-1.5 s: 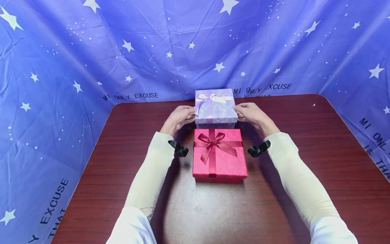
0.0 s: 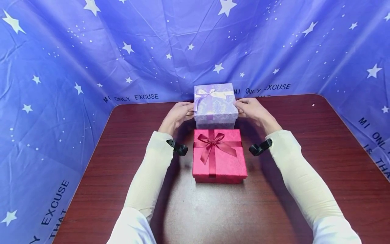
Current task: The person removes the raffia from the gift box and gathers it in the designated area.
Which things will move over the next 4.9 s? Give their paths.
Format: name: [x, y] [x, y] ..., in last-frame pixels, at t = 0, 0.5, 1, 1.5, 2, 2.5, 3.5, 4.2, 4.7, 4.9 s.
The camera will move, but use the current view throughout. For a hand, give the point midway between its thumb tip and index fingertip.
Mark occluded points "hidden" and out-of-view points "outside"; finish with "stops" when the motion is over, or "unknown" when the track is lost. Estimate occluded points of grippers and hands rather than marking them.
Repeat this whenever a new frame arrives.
purple gift box lid with bow: [215, 101] [214, 93] [214, 85] [212, 83] [212, 92] [209, 92] [186, 94] [167, 103] [160, 111] [158, 113]
left hand: [199, 106] [197, 98] [195, 88] [193, 86] [193, 85] [191, 88] [168, 91] [150, 102] [144, 109] [143, 113]
right hand: [237, 103] [237, 95] [237, 87] [237, 87] [239, 86] [235, 87] [211, 88] [189, 97] [181, 105] [179, 109]

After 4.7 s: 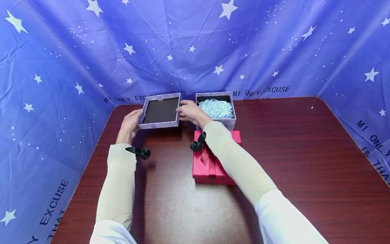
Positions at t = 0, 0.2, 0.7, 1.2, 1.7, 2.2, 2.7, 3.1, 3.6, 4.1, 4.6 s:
purple gift box lid with bow: [161, 111] [159, 114] [159, 117] stops
left hand: [145, 110] [144, 113] [144, 117] [144, 118] [144, 119] [139, 108] [168, 98] [191, 103] [199, 107] stops
right hand: [181, 106] [179, 109] [178, 114] [176, 117] [174, 115] [174, 98] [189, 91] [204, 91] [212, 97] [213, 104] [213, 110]

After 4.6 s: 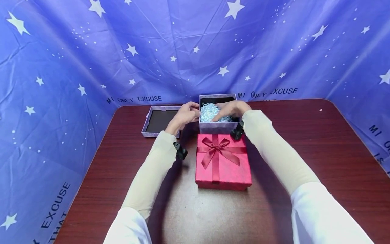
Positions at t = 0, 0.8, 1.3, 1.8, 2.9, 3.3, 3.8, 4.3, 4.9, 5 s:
bunch of light blue raffia: [215, 113] [219, 108] [223, 103] [227, 98] [251, 93] [259, 91] [269, 98] [275, 107] [279, 116] [279, 117]
right hand: [217, 112] [222, 100] unknown

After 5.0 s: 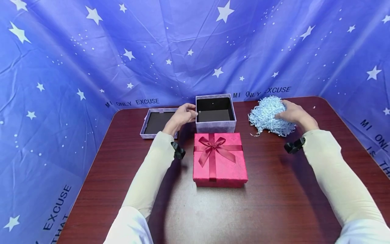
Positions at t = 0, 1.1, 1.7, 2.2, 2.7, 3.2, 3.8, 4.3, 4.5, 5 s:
left hand: [199, 111] [194, 115] [197, 135] [199, 144] [199, 145] [200, 144] [200, 144] stops
right hand: [282, 107] [267, 98] [253, 124] [242, 146] [242, 146] [242, 145] [242, 144] [242, 143] stops

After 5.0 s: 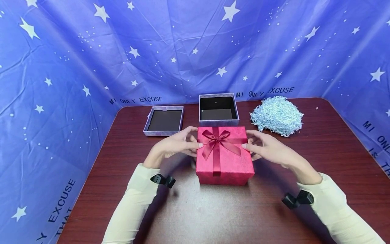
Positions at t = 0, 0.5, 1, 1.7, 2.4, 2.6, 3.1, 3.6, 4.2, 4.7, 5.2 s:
red gift box lid with bow: [224, 151] [225, 148] [225, 134] [226, 112] [222, 112] [216, 113] [199, 116] [182, 121] [165, 127] [155, 139] [151, 152]
left hand: [203, 139] [203, 135] [202, 123] [202, 110] [196, 110] [192, 112] [176, 115] [158, 121] [143, 129] [135, 139] [132, 150]
right hand: [246, 140] [248, 136] [254, 121] [256, 116] [253, 113] [248, 115] [229, 119] [210, 125] [189, 133] [175, 144] [169, 156]

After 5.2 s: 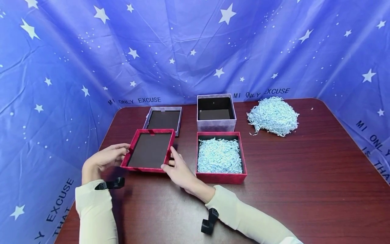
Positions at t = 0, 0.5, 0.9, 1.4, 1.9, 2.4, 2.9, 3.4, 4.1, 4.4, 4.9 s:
bunch of light blue raffia: [219, 157] [219, 157] [219, 157] [219, 157] [219, 157] [219, 157] [219, 157] [219, 157] [211, 157] [211, 157] [214, 155]
left hand: [131, 150] [133, 155] [133, 156] [133, 157] [130, 148] [155, 129] [186, 131] [199, 138] [202, 140] stops
right hand: [168, 155] [168, 160] [169, 162] [169, 164] [162, 156] [174, 145] [202, 135] [214, 142] [212, 152] [211, 154] [214, 149]

